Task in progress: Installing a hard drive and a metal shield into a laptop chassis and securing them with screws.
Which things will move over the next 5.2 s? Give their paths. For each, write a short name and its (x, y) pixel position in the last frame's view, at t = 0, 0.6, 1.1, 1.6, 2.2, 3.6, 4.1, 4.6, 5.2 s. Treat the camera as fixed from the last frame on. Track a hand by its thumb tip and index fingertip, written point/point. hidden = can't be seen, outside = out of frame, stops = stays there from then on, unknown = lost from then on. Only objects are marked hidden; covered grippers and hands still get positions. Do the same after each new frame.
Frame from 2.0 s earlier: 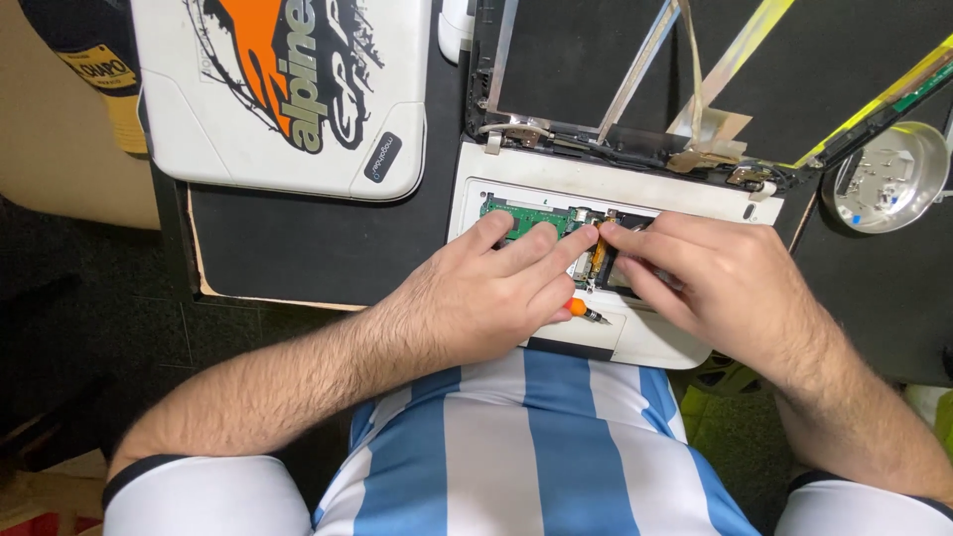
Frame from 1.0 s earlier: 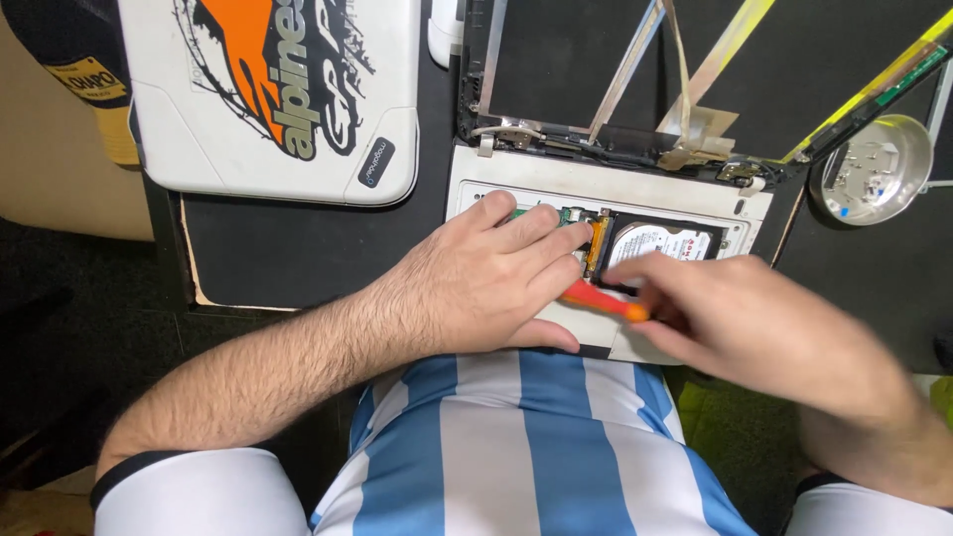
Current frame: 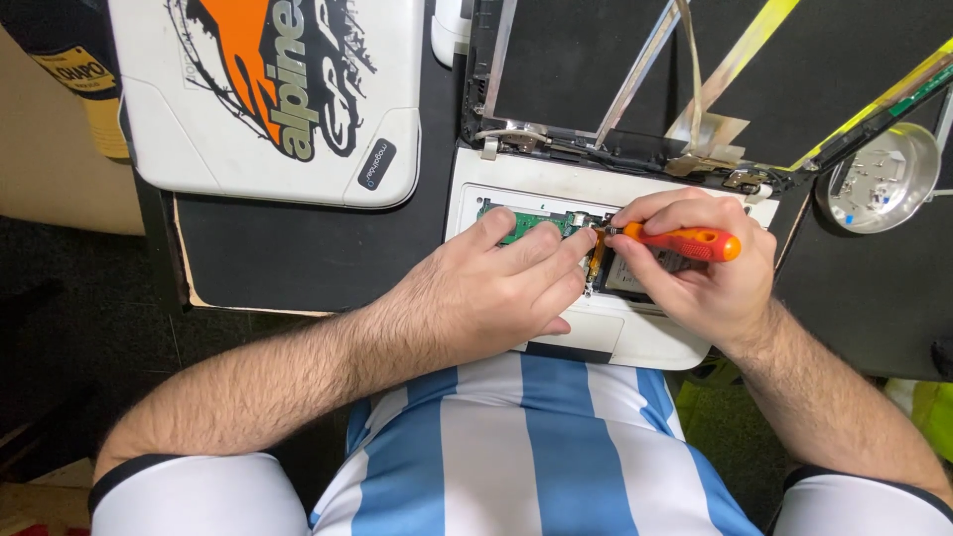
red and orange screwdriver: (677, 241) (677, 247) (679, 248) (686, 244) (852, 285) (687, 224) (674, 238) (687, 236) (906, 291)
left hand: (558, 321)/(562, 272) (560, 317)/(563, 273) (576, 315)/(557, 292) (582, 322)/(573, 282) (580, 337)/(582, 286) (598, 323)/(562, 276) (584, 314)/(558, 274) (596, 324)/(560, 292) (522, 321)/(500, 314)
right hand: (613, 239)/(655, 228) (611, 240)/(640, 246) (615, 243)/(652, 235) (619, 239)/(667, 230) (772, 276)/(832, 253) (634, 225)/(686, 203) (621, 233)/(666, 222) (633, 232)/(686, 218) (841, 278)/(895, 262)

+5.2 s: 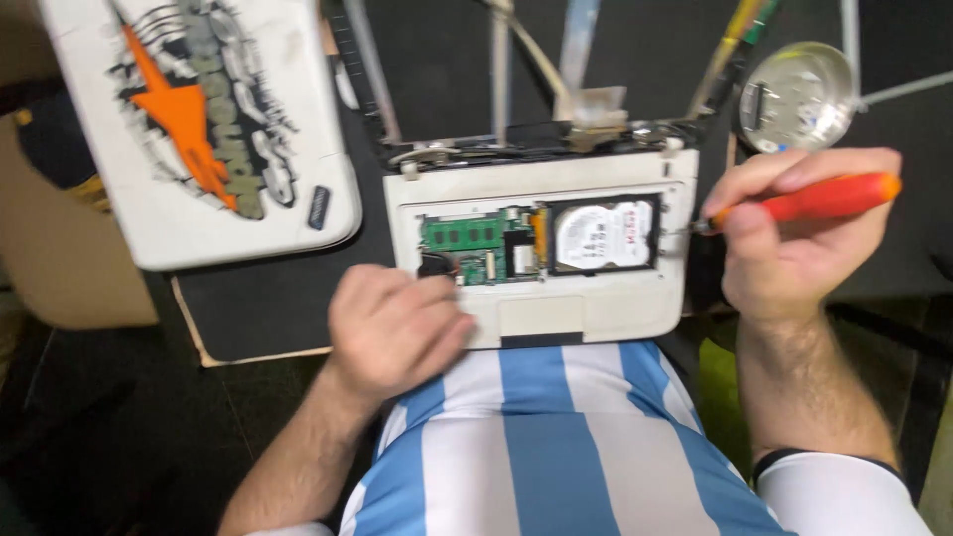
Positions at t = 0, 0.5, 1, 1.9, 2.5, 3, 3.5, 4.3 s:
red and orange screwdriver: (797, 204) (820, 274) (790, 270) (776, 245) (758, 221) (726, 217) stops
laptop lid without screen: (543, 67) (543, 67) (543, 67) (543, 67) (543, 67) (543, 67) (581, 41) (601, 148)
left hand: (474, 318)/(454, 316) (465, 358)/(420, 314) (432, 322)/(412, 309) (421, 349)/(404, 306) (418, 345)/(406, 314) (407, 291)/(398, 278) (250, 103)/(354, 30) (443, 62)/outside
right hand: (742, 208)/(797, 181) (813, 274)/(769, 283) (795, 267)/(750, 276) (777, 233)/(751, 245) (732, 219)/(749, 224) (711, 250)/(719, 245) (674, 250)/(709, 234) (740, 261)/(702, 251)

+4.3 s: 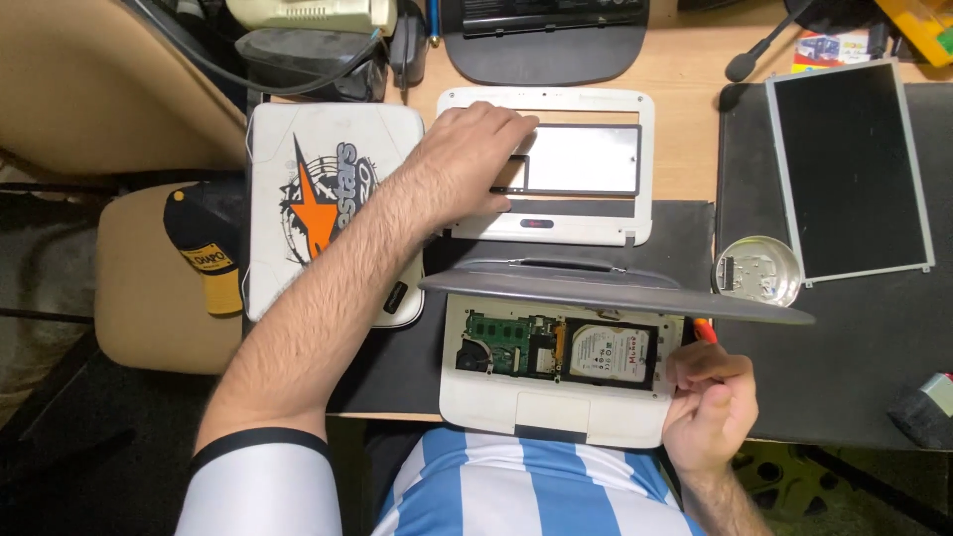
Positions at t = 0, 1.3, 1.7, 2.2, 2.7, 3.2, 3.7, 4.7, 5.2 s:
notched metal shield plate: (566, 158) (551, 431) (533, 439) (539, 442) (544, 438) (549, 439) (546, 466) (552, 458) (565, 482)
laptop lid without screen: (618, 290) (618, 290) (609, 273) (589, 224) (584, 242) stops
left hand: (504, 208)/(532, 125) (474, 445)/(467, 369) (417, 253)/(452, 266) (446, 170)/(433, 209) (400, 355)/(415, 349) (433, 430)/(437, 445) (430, 448)/(454, 444) (445, 433)/(451, 434) (446, 459)/(455, 456)
right hand: (721, 387)/(693, 376) (649, 415)/(634, 419) (615, 418)/(608, 439) (625, 433)/(618, 434) (642, 428)/(627, 418) (663, 440)/(664, 411) (657, 486)/(645, 467) (643, 486)/(653, 478) (662, 502)/(668, 483)

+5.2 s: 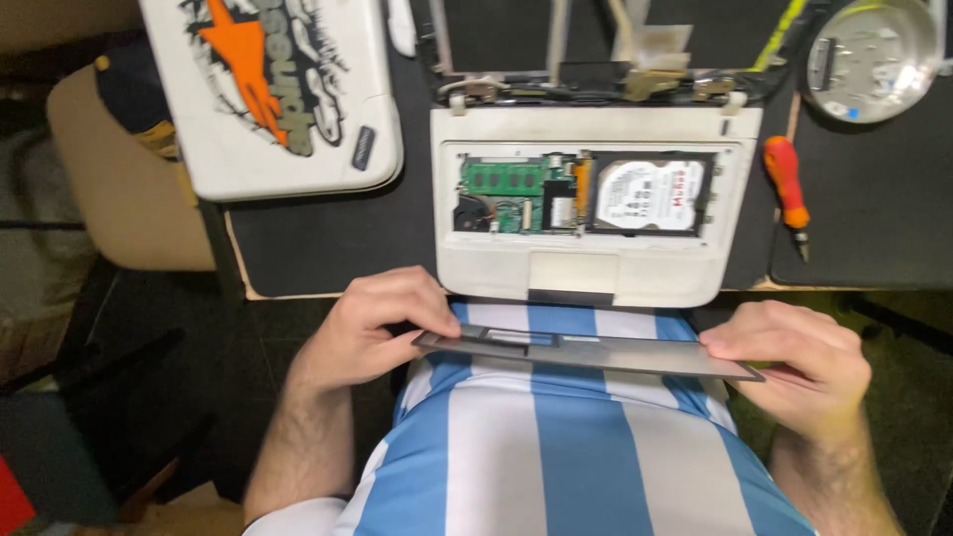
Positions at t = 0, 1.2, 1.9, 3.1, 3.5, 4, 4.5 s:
red and orange screwdriver: (789, 194) (789, 194) (789, 194) (785, 192) (834, 182) outside (941, 187)
notched metal shield plate: (588, 353) (587, 341) (603, 295) (258, 103) (251, 71) stops
round metal screw dish: (874, 60) (874, 60) (874, 60) (874, 60) (874, 60) (874, 60) (855, 113)
left hand: (447, 337)/(458, 333) (468, 315)/(468, 313) (429, 266)/(435, 300) (296, 217)/(259, 191) (285, 208)/(199, 191) (409, 280)/(379, 256) (411, 270)/(395, 256)
right hand: (704, 367)/(712, 346) (681, 375)/(729, 376) (758, 288)/(767, 310) (758, 224)/(801, 200) (813, 216)/(835, 199) outside (914, 187)/(844, 177)

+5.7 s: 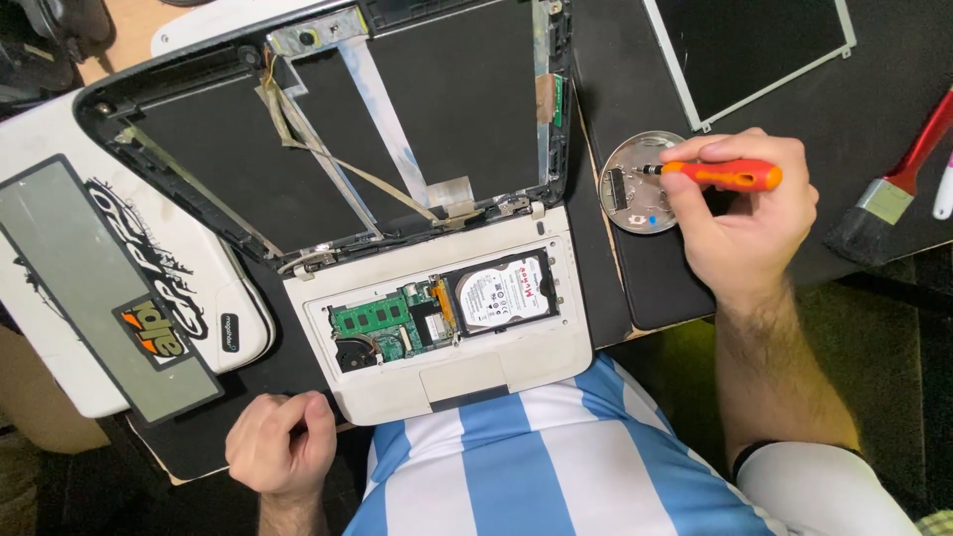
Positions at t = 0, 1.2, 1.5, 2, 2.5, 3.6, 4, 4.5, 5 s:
red and orange screwdriver: (712, 174) (542, 347) (523, 362) (528, 368) (679, 276) (600, 251) (617, 237) stops
left hand: (314, 395)/(311, 402) (461, 373)/(431, 349) (451, 367)/(439, 366) (454, 371)/(439, 369) (358, 384)/(349, 387) (339, 384)/(340, 385) (314, 415)/(336, 393) (322, 392)/(333, 389) (323, 392)/(334, 390)
right hand: (669, 162)/(713, 155) (521, 355)/(564, 316) (507, 367)/(542, 329) (507, 371)/(542, 341) (647, 277)/(741, 240) (584, 241)/(643, 225) (601, 232)/(660, 208) stops

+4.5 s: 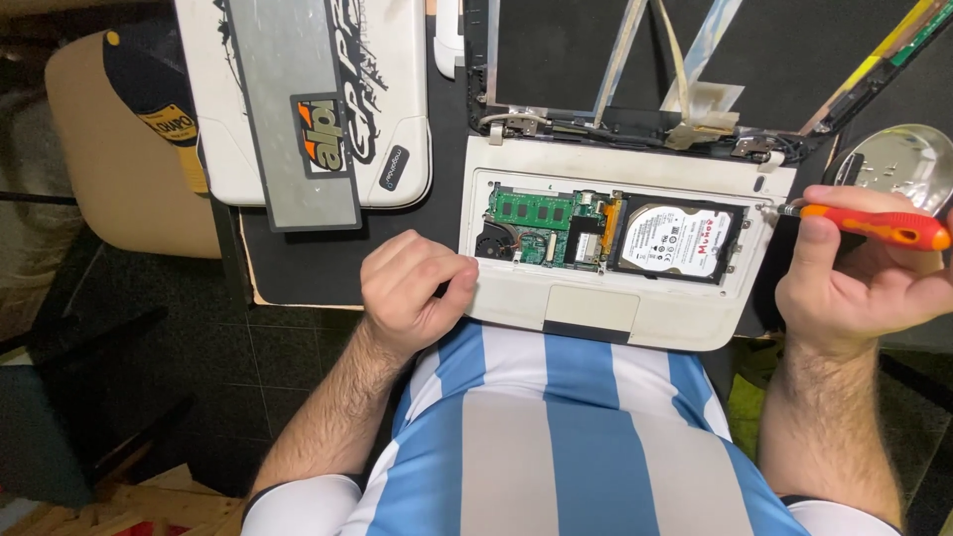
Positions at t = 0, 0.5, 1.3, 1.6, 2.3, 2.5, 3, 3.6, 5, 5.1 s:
red and orange screwdriver: (864, 223) (857, 218) (846, 260) (805, 303) (800, 312) (801, 315) (807, 321) (799, 321) (755, 328) (797, 305)
left hand: (470, 265)/(469, 270) (471, 266)/(469, 271) (551, 290)/(533, 289) (666, 301)/(651, 266) (675, 308)/(662, 290) (670, 297)/(659, 291) (667, 290)/(661, 290) (672, 293)/(658, 292) (654, 296)/(647, 262) (580, 263)/(577, 240)
right hand: (813, 217)/(944, 205) (814, 214)/(948, 199) (808, 262)/(951, 240) (757, 313)/(902, 289) (747, 316)/(894, 308) (748, 317)/(895, 312) (759, 325)/(910, 324) (752, 327)/(900, 323) (716, 308)/(882, 347) (757, 299)/(946, 306)

